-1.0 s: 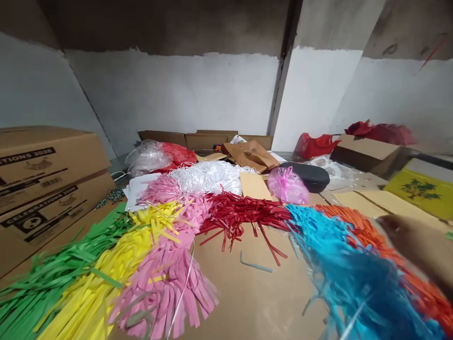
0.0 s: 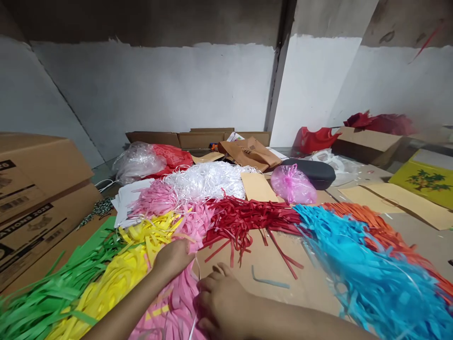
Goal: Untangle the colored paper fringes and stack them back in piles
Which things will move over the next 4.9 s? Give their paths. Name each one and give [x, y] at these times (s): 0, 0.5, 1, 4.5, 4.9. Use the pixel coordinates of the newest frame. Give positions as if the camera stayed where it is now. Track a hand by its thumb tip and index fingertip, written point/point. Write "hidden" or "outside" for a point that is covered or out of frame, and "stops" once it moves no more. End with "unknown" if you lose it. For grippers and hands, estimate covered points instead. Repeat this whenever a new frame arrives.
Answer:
pink paper fringe sheet: [184, 279] [183, 281] [179, 289] [273, 316] [271, 311]
left hand: [195, 252]/[186, 254] [192, 257]/[183, 263] [187, 266]/[178, 274] [254, 310]/[256, 324] [251, 294]/[250, 306]
right hand: [197, 332]/[200, 309] [199, 320]/[204, 303] [193, 313]/[196, 302] [294, 313]/[297, 326] [288, 306]/[289, 312]

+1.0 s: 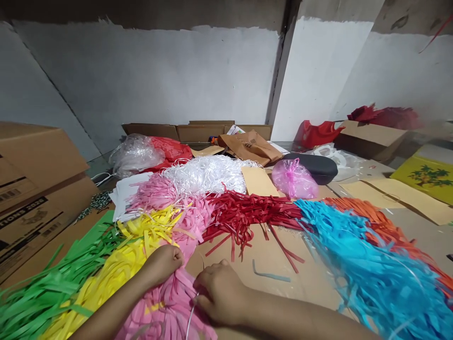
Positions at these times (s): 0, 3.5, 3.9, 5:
pink paper fringe sheet: [180, 281] [273, 307] [271, 302] [276, 296]
left hand: [187, 259]/[178, 267] [254, 301]/[256, 314] [252, 286]/[250, 297] [261, 302]/[268, 307]
right hand: [194, 305]/[196, 294] [293, 304]/[297, 316] [288, 297]/[288, 303] [288, 305]/[283, 293]

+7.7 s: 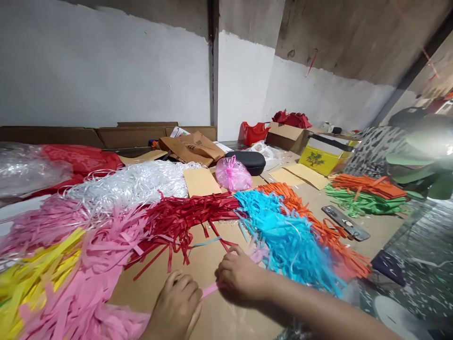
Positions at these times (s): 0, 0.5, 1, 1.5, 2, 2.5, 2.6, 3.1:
pink paper fringe sheet: [210, 289] [206, 287] [204, 288] [205, 291] [207, 294] [204, 292] [206, 298] [208, 302]
left hand: [202, 293]/[202, 300] [196, 292]/[202, 301] [196, 294]/[202, 300] [196, 297]/[201, 302] [201, 298]/[209, 291] [190, 302]/[204, 295] [188, 307]/[201, 304] [196, 311]/[195, 319]
right hand: [219, 279]/[219, 279] [213, 286]/[212, 281] [208, 288]/[209, 286] [214, 285]/[215, 282] [214, 291]/[213, 292] [210, 290]/[212, 288] [215, 294]/[215, 292] [219, 293]/[220, 290]

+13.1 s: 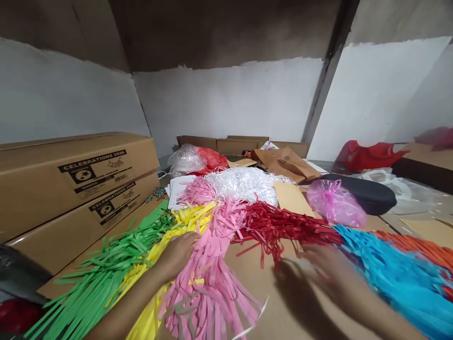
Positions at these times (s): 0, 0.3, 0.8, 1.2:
left hand: [197, 254]/[200, 249] [165, 247]/[171, 242] [169, 253]/[177, 251] [169, 234]/[172, 238]

